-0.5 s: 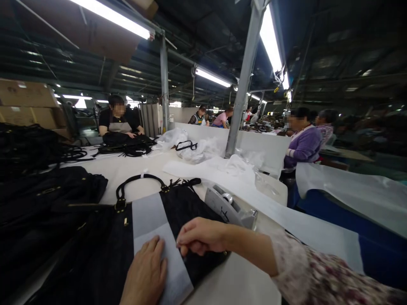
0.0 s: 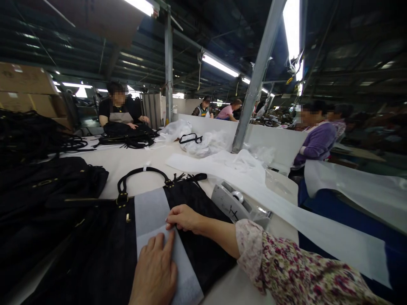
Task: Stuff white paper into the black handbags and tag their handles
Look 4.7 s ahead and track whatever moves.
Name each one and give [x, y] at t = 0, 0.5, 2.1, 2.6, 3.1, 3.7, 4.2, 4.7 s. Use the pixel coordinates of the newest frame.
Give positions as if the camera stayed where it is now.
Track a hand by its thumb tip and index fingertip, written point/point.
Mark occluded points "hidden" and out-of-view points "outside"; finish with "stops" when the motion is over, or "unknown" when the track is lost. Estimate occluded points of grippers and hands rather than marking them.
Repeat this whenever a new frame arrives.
piece of clear tape: hidden hidden [256, 197] [266, 207] [281, 258] [137, 232] stops
right hand: [167, 221]/[169, 222] [166, 221]/[165, 221] [258, 197]/[263, 206] [269, 207]/[272, 209] [283, 265]/[284, 270] [141, 234]/[138, 234] [137, 234]/[138, 234] [139, 230]/[138, 232]

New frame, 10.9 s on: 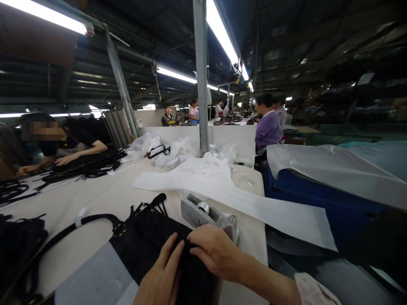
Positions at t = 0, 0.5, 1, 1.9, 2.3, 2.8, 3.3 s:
black handbag with white paper band: [124, 264] [135, 255] [135, 255] [137, 261] [131, 268] [119, 278] [104, 304]
left hand: [174, 270]/[186, 245] [166, 258]/[175, 252] [168, 254]/[174, 249] [198, 277]/[197, 245] [201, 285]/[197, 249] [206, 290]/[206, 254] [212, 292]/[210, 257]
right hand: [194, 252]/[191, 250] [192, 218]/[186, 225] [193, 234]/[186, 244] [215, 253]/[205, 251] [216, 251]/[204, 240] [222, 258]/[202, 252] [185, 269]/[175, 241]

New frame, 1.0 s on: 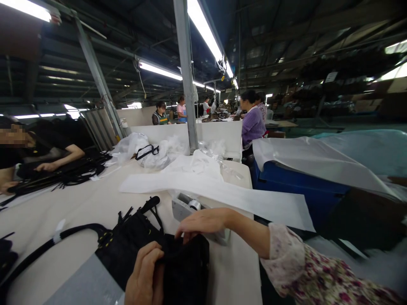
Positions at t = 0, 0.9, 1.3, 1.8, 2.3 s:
black handbag with white paper band: [121, 268] [124, 272] [118, 281] [104, 295] outside
left hand: [158, 261]/[164, 254] [191, 278]/[189, 246] [195, 285]/[189, 249] [200, 290]/[198, 253] [206, 290]/[202, 255]
right hand: [184, 235]/[177, 246] [208, 250]/[197, 250] [208, 248]/[196, 239] [214, 254]/[194, 252] [178, 272]/[166, 244]

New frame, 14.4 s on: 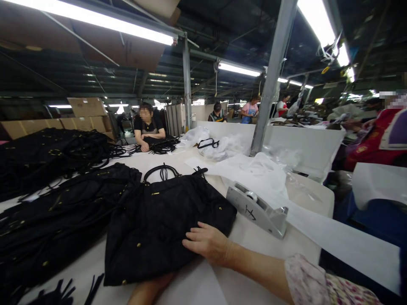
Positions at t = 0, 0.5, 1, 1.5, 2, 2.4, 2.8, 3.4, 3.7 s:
black handbag with gold fittings: [169, 222] [166, 227] [171, 224] [185, 211] [176, 204] [178, 207] [177, 203] [176, 210] [173, 210]
right hand: [191, 250]/[183, 247] [195, 266]/[182, 255] [188, 259]/[184, 258] [183, 218]/[184, 216] [178, 174]/[181, 174] [177, 174]/[177, 170] [178, 168]/[179, 165] [178, 176]/[178, 175] [170, 173]/[173, 170]

